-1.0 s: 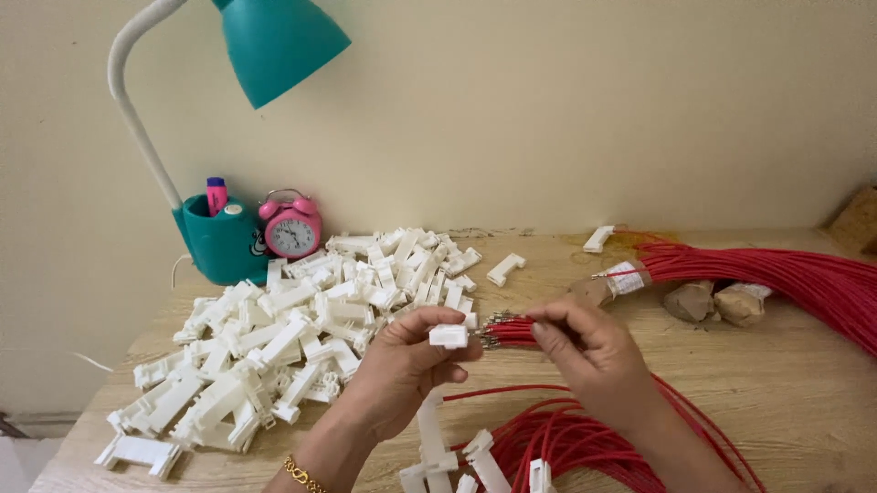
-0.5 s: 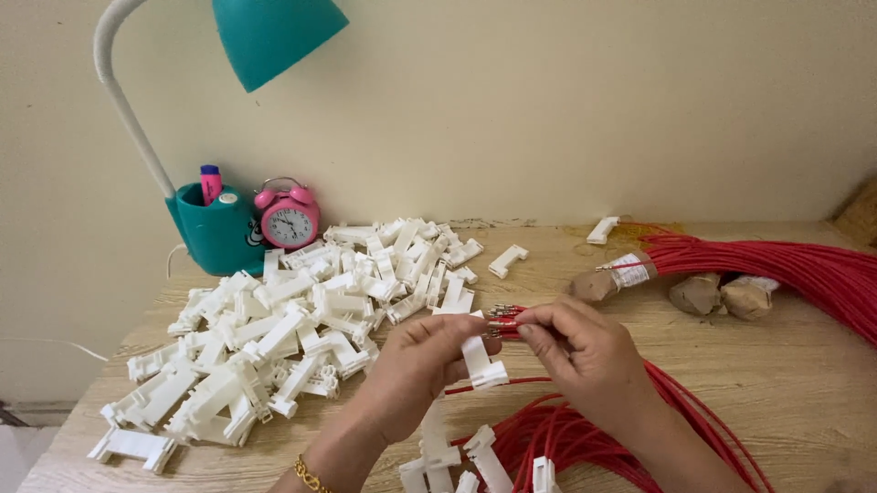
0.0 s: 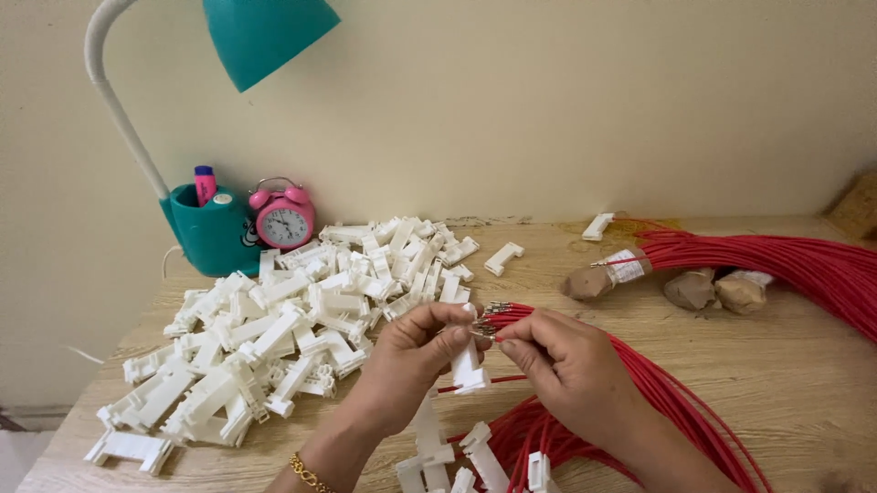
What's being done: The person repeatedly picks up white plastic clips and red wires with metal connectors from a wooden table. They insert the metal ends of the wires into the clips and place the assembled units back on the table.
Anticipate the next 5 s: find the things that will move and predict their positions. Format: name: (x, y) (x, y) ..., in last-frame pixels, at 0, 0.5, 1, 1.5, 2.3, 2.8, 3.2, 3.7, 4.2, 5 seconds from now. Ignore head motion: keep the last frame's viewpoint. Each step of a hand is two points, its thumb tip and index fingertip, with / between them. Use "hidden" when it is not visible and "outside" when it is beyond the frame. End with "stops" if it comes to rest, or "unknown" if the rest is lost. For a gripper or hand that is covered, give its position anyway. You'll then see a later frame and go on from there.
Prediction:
white plastic clip: (466, 359) (466, 356) (464, 357) (464, 347) (464, 346) (462, 349) (436, 380) (429, 415) (435, 391) (435, 391)
red wire with metal connector: (493, 337) (507, 326) (504, 332) (501, 332) (498, 335) (495, 336) (507, 359) (497, 384) (496, 368) (496, 368)
left hand: (467, 331)/(472, 325) (469, 337)/(467, 308) (468, 339)/(460, 296) (473, 330)/(462, 310) (472, 332)/(468, 299) (474, 337)/(467, 307) (456, 358)/(467, 321) (437, 385)/(450, 389) (448, 321)/(449, 313) (510, 264)/(513, 267)
right hand: (505, 344)/(504, 346) (521, 330)/(524, 337) (518, 333)/(522, 339) (514, 331)/(527, 345) (511, 335)/(514, 345) (507, 338)/(510, 351) (517, 327)/(519, 346) (532, 300)/(542, 307) (523, 305)/(531, 322) (508, 323)/(523, 332)

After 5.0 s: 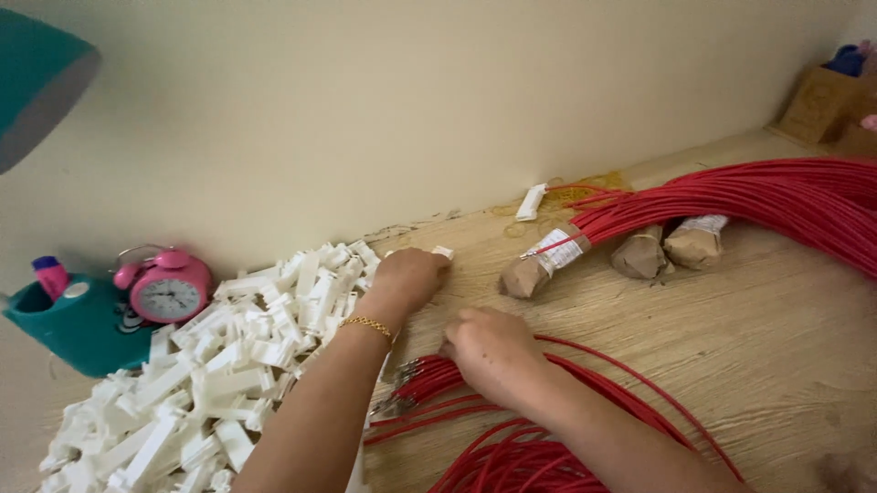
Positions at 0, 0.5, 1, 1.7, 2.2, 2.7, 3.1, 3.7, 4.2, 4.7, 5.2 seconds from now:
white plastic clip: (438, 257) (375, 302) (371, 341) (378, 350) (381, 350) (379, 349) (378, 348) (381, 352) (388, 357) (432, 283) (416, 329)
red wire with metal connector: hidden (446, 334) (435, 318) (415, 332) (412, 334) (421, 329) (421, 329) (421, 333) (423, 339) (471, 273) (459, 313)
red wire with metal connector: hidden hidden (413, 363) (376, 373) (367, 370) (384, 361) (385, 362) (390, 359) (398, 362) (406, 366) (406, 366)
left hand: (436, 272)/(444, 273) (378, 330)/(370, 292) (388, 358)/(386, 334) (392, 358)/(380, 317) (395, 358)/(385, 317) (397, 358)/(382, 314) (400, 357)/(385, 317) (404, 361)/(382, 318) (414, 371)/(393, 330) (349, 347)/(347, 315) (385, 369)/(377, 352)
right hand: (438, 349)/(459, 353) (446, 355)/(462, 354) (444, 325)/(443, 326) (427, 336)/(429, 339) (423, 337)/(432, 346) (432, 333)/(432, 348) (431, 333)/(436, 349) (430, 337)/(435, 351) (426, 342)/(427, 353) (493, 293)/(483, 293) (458, 345)/(480, 342)

